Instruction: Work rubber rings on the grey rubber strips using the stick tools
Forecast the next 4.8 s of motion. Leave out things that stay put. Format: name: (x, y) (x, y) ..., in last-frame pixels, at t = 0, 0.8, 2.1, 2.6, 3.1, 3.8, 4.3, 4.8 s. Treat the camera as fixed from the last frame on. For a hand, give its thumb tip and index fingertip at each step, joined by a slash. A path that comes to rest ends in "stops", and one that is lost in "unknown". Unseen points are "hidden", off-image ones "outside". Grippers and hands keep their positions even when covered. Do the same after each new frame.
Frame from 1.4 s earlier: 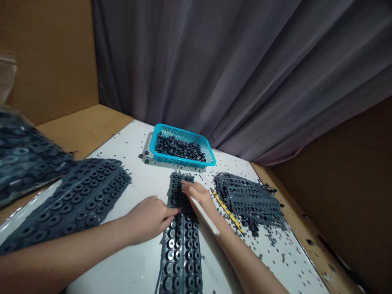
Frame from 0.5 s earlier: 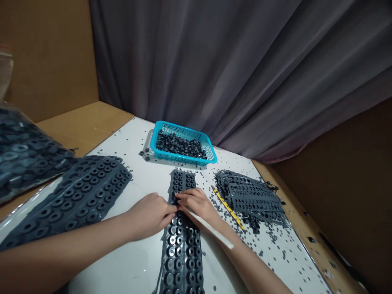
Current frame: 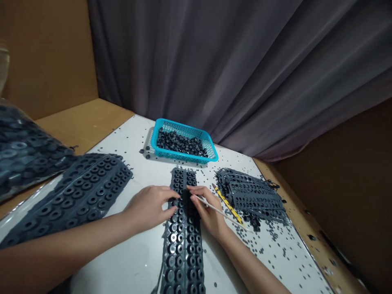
white stick tool: (213, 207) (217, 228) (224, 243) (216, 234) (211, 254) (268, 232) outside outside
left hand: (173, 206)/(179, 199) (171, 205)/(172, 201) (169, 213)/(171, 201) (170, 211)/(171, 207) (170, 212)/(170, 206) (172, 267)/(170, 258) outside outside
right hand: (194, 196)/(191, 195) (189, 199)/(185, 198) (198, 204)/(192, 199) (183, 221)/(180, 220) (185, 212)/(179, 210) (240, 212)/(232, 208) outside outside

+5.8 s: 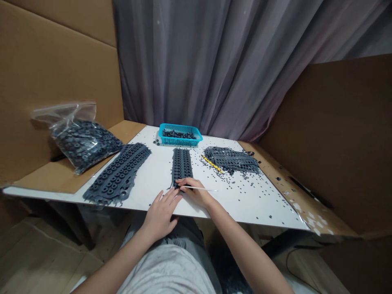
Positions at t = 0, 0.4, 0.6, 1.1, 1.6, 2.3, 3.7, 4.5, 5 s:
white stick tool: (200, 189) (196, 202) (203, 186) (207, 169) (197, 179) (200, 177) (234, 166) (207, 166) (200, 171)
left hand: (176, 215)/(182, 197) (175, 216)/(181, 196) (175, 216)/(182, 197) (177, 215)/(182, 197) (178, 217)/(184, 197) (179, 217)/(183, 198) (174, 217)/(181, 202) (171, 175)/(171, 178) (175, 177)/(176, 179)
right hand: (181, 187)/(179, 187) (179, 185)/(176, 186) (191, 173)/(188, 173) (187, 167)/(186, 168) (181, 180)/(180, 181) (183, 173)/(180, 173) (221, 157)/(220, 160) (188, 167)/(190, 169) (182, 175)/(183, 175)

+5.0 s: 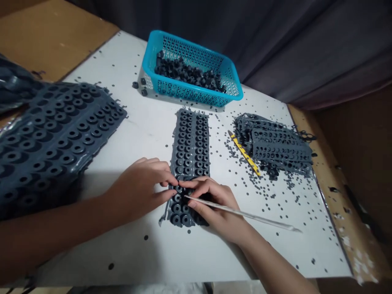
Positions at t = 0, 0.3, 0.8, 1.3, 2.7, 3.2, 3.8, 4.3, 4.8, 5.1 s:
white stick tool: (239, 213) (241, 214) (239, 220) (241, 234) (239, 238) (253, 208) (249, 225) (227, 233) (218, 244) (234, 230)
left hand: (172, 188)/(174, 188) (172, 185)/(172, 189) (172, 184)/(173, 189) (173, 183)/(172, 190) (173, 185)/(172, 190) (167, 186)/(171, 186) (172, 194)/(173, 199) (174, 197)/(180, 193) (166, 201)/(173, 196) (164, 201)/(178, 192)
right hand: (190, 201)/(193, 203) (190, 200)/(193, 200) (189, 201)/(191, 200) (189, 205)/(188, 202) (188, 201)/(186, 201) (210, 194)/(210, 191) (193, 203)/(193, 205) (188, 197)/(186, 198) (186, 194)/(183, 197) (197, 178)/(190, 178)

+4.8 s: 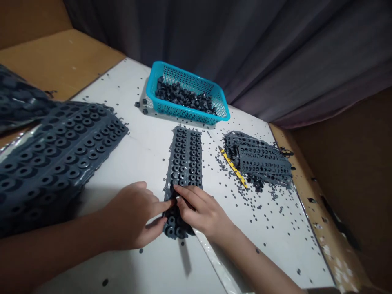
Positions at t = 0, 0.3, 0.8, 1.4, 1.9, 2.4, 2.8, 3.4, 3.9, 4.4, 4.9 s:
white stick tool: (209, 253) (223, 238) (214, 228) (219, 239) (282, 177) (222, 201) (217, 226) (218, 202) (218, 221) (249, 182) (265, 203)
left hand: (161, 213)/(169, 208) (160, 213)/(173, 204) (160, 213)/(173, 204) (161, 213)/(174, 204) (161, 213)/(175, 204) (161, 211)/(175, 203) (160, 212)/(174, 204) (160, 212)/(175, 203) (160, 213)/(174, 204) (161, 217)/(174, 202) (188, 222)/(193, 224)
right hand: (181, 206)/(178, 209) (191, 190)/(185, 191) (181, 197)/(180, 198) (184, 189)/(179, 192) (234, 161)/(234, 163) (184, 184)/(183, 187) (180, 182)/(178, 184) (184, 186)/(183, 187) (180, 185)/(180, 187) (228, 159)/(224, 157) (268, 166)/(255, 156)

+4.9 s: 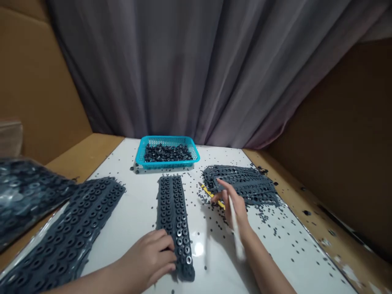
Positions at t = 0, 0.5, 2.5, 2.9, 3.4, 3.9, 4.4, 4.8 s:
white stick tool: (235, 225) (281, 243) hidden (228, 188) (224, 178) stops
yellow stick tool: (214, 198) (214, 198) (214, 198) (214, 198) (214, 198) (212, 188) (210, 178) (201, 205)
grey rubber strip with rings: (174, 220) (226, 211) (162, 230) (162, 226) stops
left hand: (173, 260)/(178, 263) (216, 248)/(223, 212) (160, 186)/(169, 185) (165, 188)/(166, 179) (170, 182)/(166, 181) (171, 183)/(173, 182) (170, 184)/(170, 186) (170, 182)/(170, 185)
right hand: (223, 192)/(216, 186) (261, 206)/(273, 209) unknown

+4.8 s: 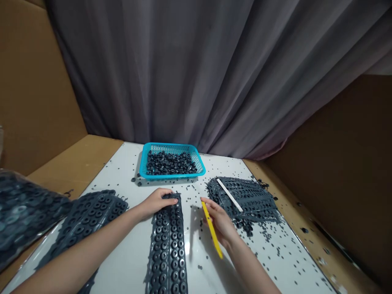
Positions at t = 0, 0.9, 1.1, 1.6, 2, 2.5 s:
yellow stick tool: (212, 229) (212, 206) (209, 225) (208, 226) (204, 225) (199, 223)
small black rubber ring: hidden hidden hidden hidden (209, 174) (214, 181)
left hand: (178, 201)/(176, 202) (176, 199)/(177, 192) (175, 175)/(175, 175) (183, 164)/(182, 166) (208, 174)/(207, 175) (215, 183)/(213, 178)
right hand: (205, 203)/(202, 200) (191, 197)/(189, 199) (190, 200)/(187, 202) (189, 201)/(187, 203) (188, 202)/(185, 206) (187, 203)/(184, 204)

